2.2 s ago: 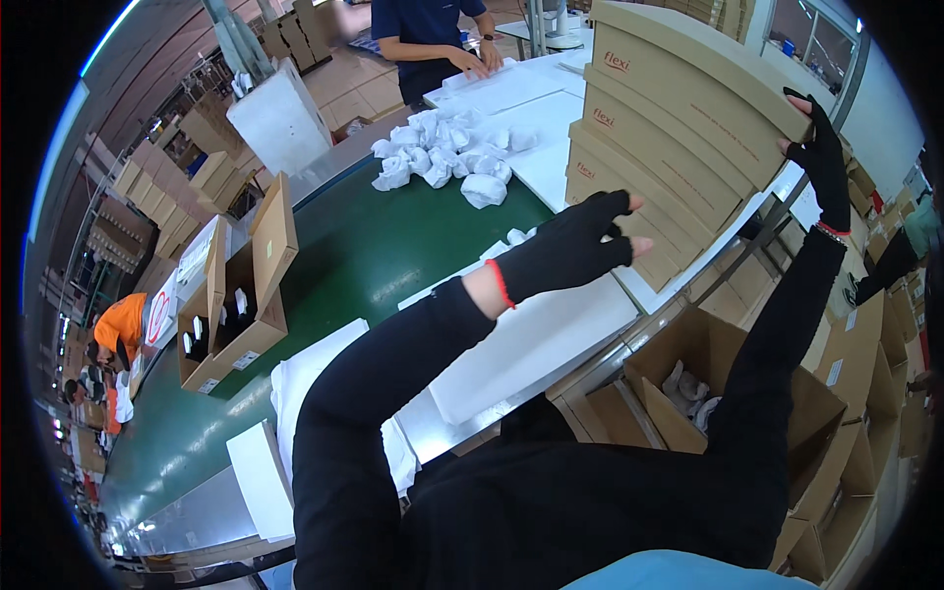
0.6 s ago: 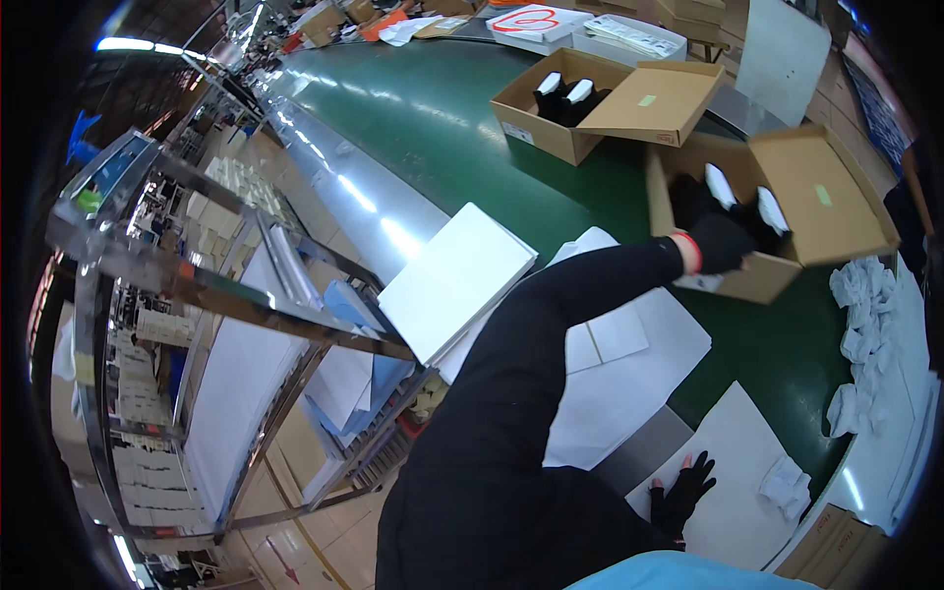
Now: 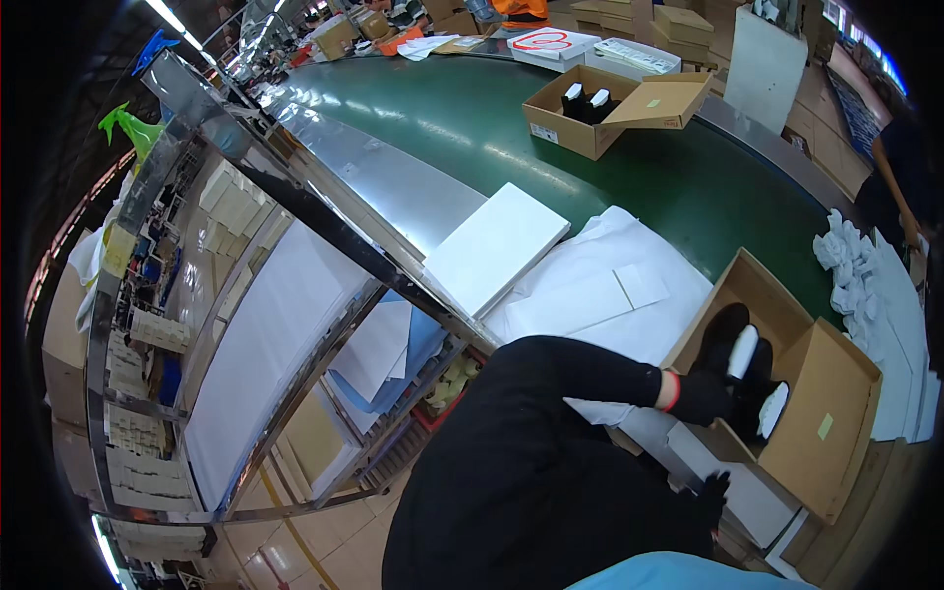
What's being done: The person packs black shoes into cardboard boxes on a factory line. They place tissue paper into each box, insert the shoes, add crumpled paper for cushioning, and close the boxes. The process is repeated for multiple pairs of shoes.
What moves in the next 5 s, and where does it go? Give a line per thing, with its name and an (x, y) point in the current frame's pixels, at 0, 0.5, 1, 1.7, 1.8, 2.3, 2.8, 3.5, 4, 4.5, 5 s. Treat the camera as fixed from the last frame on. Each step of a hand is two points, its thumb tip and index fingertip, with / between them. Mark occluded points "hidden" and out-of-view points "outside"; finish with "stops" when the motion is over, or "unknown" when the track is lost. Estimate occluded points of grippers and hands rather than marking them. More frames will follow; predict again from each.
cardboard shoebox with hinged lid: (774, 381) (779, 390) (761, 383) (767, 389) (768, 388) (771, 386) (771, 386) (754, 423) (746, 424) stops
black ankle boot: (727, 347) (722, 340) (716, 326) (732, 345) (733, 345) (733, 355) (663, 280) (587, 282) stops
black ankle boot: (760, 398) (756, 401) (756, 401) (755, 416) (756, 419) (741, 386) (687, 319) (609, 317) stops
left hand: (711, 427)/(714, 415) (751, 390)/(767, 368) (755, 379)/(755, 363) (775, 425)/(767, 389) (773, 427)/(766, 391) (759, 378)/(757, 347) (672, 303)/(675, 251) (439, 283)/(445, 290) (327, 255)/(315, 265) (291, 275)/(289, 279) (267, 242)/(272, 240)
right hand: (682, 492)/(718, 471) (710, 455)/(723, 432) (727, 436)/(739, 414) (709, 431)/(719, 416) (709, 427)/(721, 412) (704, 434)/(717, 421) (709, 436)/(714, 410) (710, 469)/(720, 442) (689, 462)/(699, 441) (687, 466)/(701, 443) (679, 469)/(691, 445)

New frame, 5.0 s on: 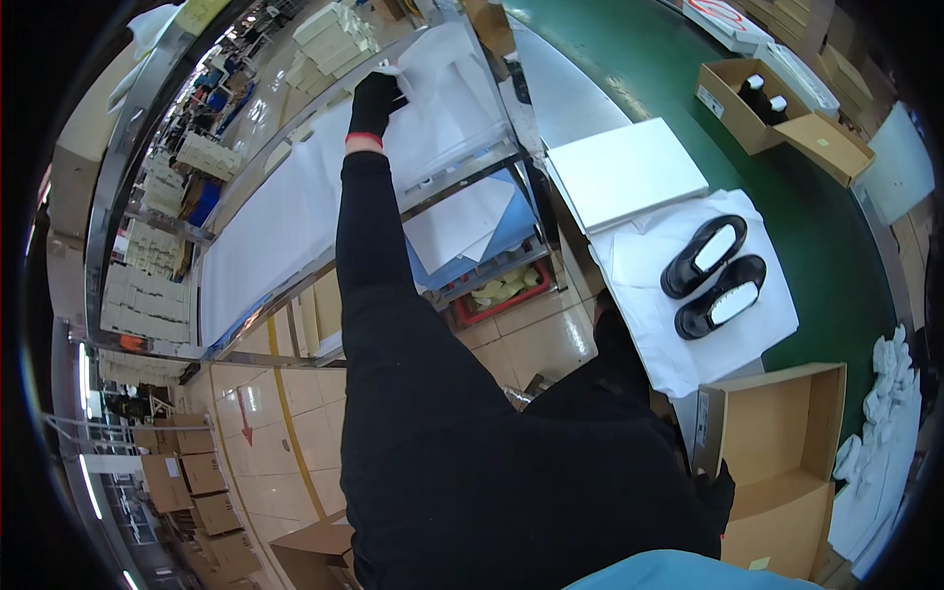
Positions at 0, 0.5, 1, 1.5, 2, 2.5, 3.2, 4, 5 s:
cardboard shoebox with hinged lid: (773, 469) (761, 495) stops
large translucent tissue paper sheet: (339, 184) (442, 133) (660, 254) (757, 422) (784, 458) (785, 499) (783, 486) (766, 492) (767, 491)
left hand: (385, 68)/(389, 69) (534, 93)/(534, 81) (783, 460)/(813, 431) (772, 309)/(779, 263) (808, 274)/(824, 254) (750, 261)/(766, 242) (773, 245)/(788, 242) (744, 394)/(755, 374) (726, 422)/(746, 398)
right hand: (701, 473)/(718, 456) (773, 463)/(768, 437) (781, 461)/(783, 432) (814, 588)/(820, 587) unknown

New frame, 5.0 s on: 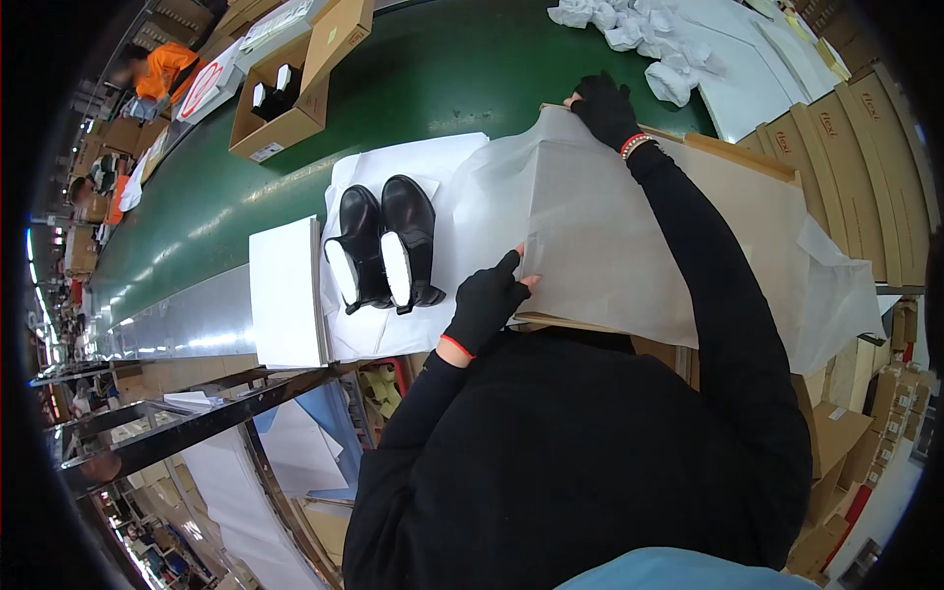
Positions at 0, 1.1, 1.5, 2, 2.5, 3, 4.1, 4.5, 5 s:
black ankle boot: (357, 248) (357, 248) (357, 248) (357, 248) (329, 309) (611, 224) (614, 196) (611, 195) (593, 186)
large translucent tissue paper sheet: (649, 229) (665, 235) (656, 236) (653, 236) (623, 253) (623, 253) (684, 235) (689, 241) (668, 234)
left hand: (535, 283)/(521, 246) (543, 302)/(527, 251) (533, 313)/(512, 261) (376, 301)/(345, 287) (242, 312)/(268, 283) (504, 257)/(499, 229) (547, 284)/(536, 260) (555, 283)/(543, 251) (501, 248)/(499, 224)
right hand: (563, 106)/(571, 98) (612, 233)/(603, 164) (616, 284)/(601, 209) (605, 283)/(595, 200) (570, 213)/(549, 184) (638, 199)/(606, 203) (631, 186)/(610, 183) (630, 182)/(609, 178) (588, 316)/(589, 305)

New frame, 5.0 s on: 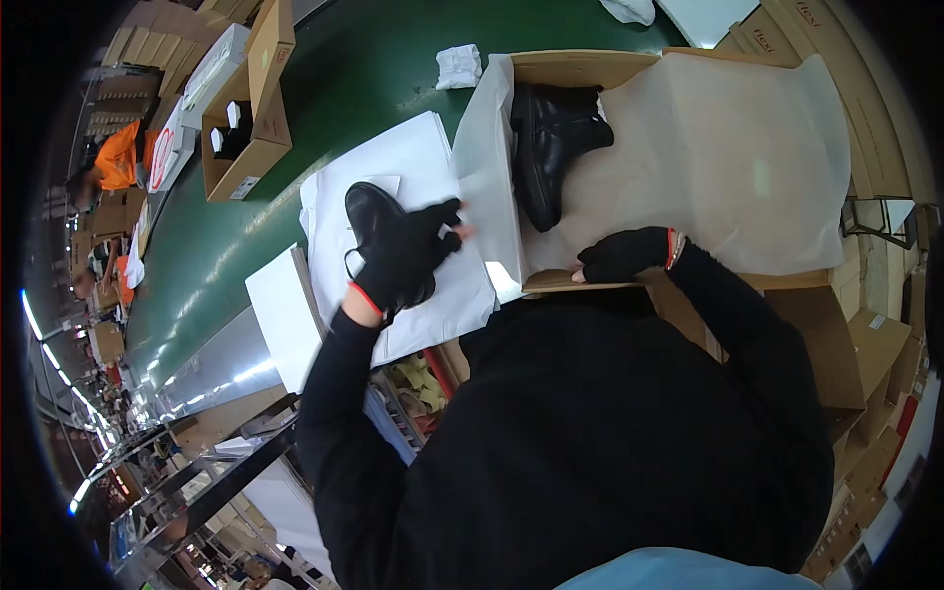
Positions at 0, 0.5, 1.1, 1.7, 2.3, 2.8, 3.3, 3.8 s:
large translucent tissue paper sheet: (656, 170) (656, 170) (656, 170) (656, 170) (656, 170) (652, 174) (667, 172) (676, 163)
crumpled white paper wad: (459, 66) (443, 70) (541, 246) (561, 264) (539, 265) (531, 266) hidden hidden
left hand: (465, 236)/(459, 209) (451, 95)/(448, 77) (518, 274)/(511, 235) (544, 239)/(557, 217) (527, 238)/(539, 207) (450, 229)/(435, 219) (629, 301)/(634, 264) (260, 311)/(234, 323)
right hand: (578, 282)/(583, 264) (568, 308)/(560, 279) (532, 294)/(551, 177) (589, 218)/(546, 168) (651, 235)/(638, 186) (662, 261)/(635, 200) (610, 217)/(587, 156) (600, 283)/(585, 231)

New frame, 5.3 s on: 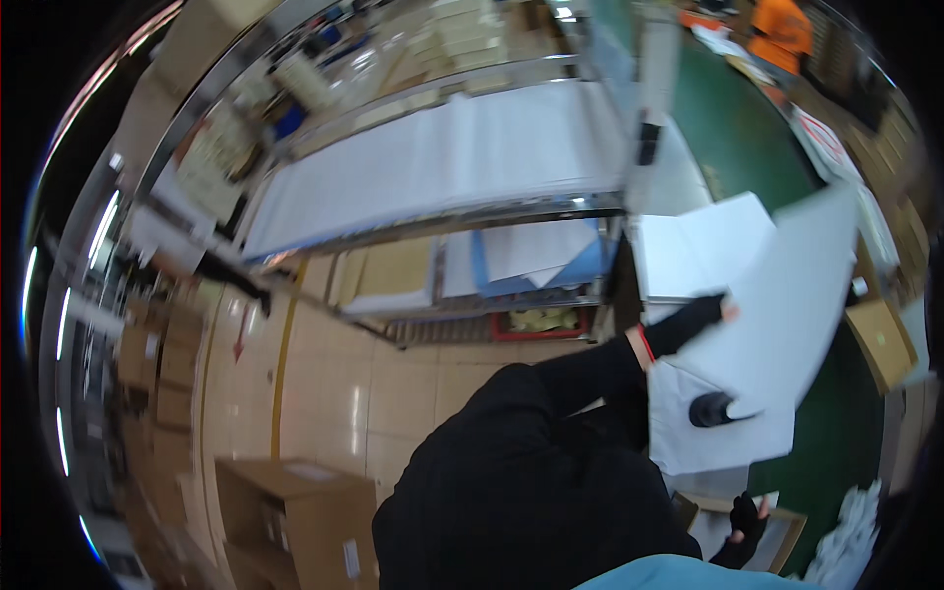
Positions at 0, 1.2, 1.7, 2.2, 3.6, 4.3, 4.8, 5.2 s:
stiff white paper sheet: (774, 302) (799, 386) (791, 390) (787, 383) (780, 396) (781, 396) (791, 391) (802, 404)
left hand: (733, 312)/(740, 305) (750, 395)/(754, 369) (740, 398)/(749, 351) (740, 383)/(748, 353) (745, 363)/(748, 350) (743, 366)/(743, 354) (742, 379)/(748, 337) (764, 383)/(770, 346)
right hand: (736, 529)/(766, 497) (738, 505)/(768, 480) (734, 508)/(763, 483) (735, 504)/(764, 481) (759, 487)/(771, 473) (755, 491)/(773, 474) (757, 488)/(772, 464) (773, 521)/(783, 497)

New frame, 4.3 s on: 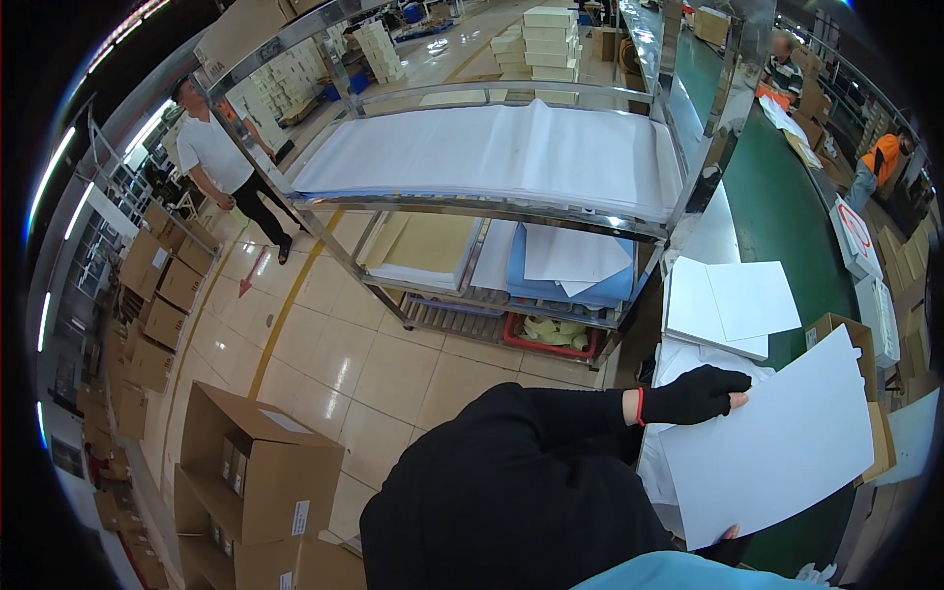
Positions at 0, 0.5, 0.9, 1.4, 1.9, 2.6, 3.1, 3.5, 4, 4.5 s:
cardboard shoebox with hinged lid: (722, 587) (722, 587) (722, 587) (722, 587) (722, 587) outside outside outside outside outside
black ankle boot: hidden hidden hidden (719, 435) (719, 435) (712, 420) (750, 492) outside outside outside
stiff white paper sheet: (771, 440) (780, 436) (784, 455) (709, 582) outside outside stops
left hand: (745, 398)/(745, 391) (742, 411)/(752, 377) (758, 422)/(769, 392) (729, 551)/(760, 548) (680, 585)/(711, 583) (704, 420)/(721, 410) (766, 475)/(773, 471) outside outside (686, 462)/(713, 452)
right hand: (731, 527)/(749, 516) (732, 525)/(749, 508) (743, 558)/(754, 540) outside outside outside outside outside outside outside

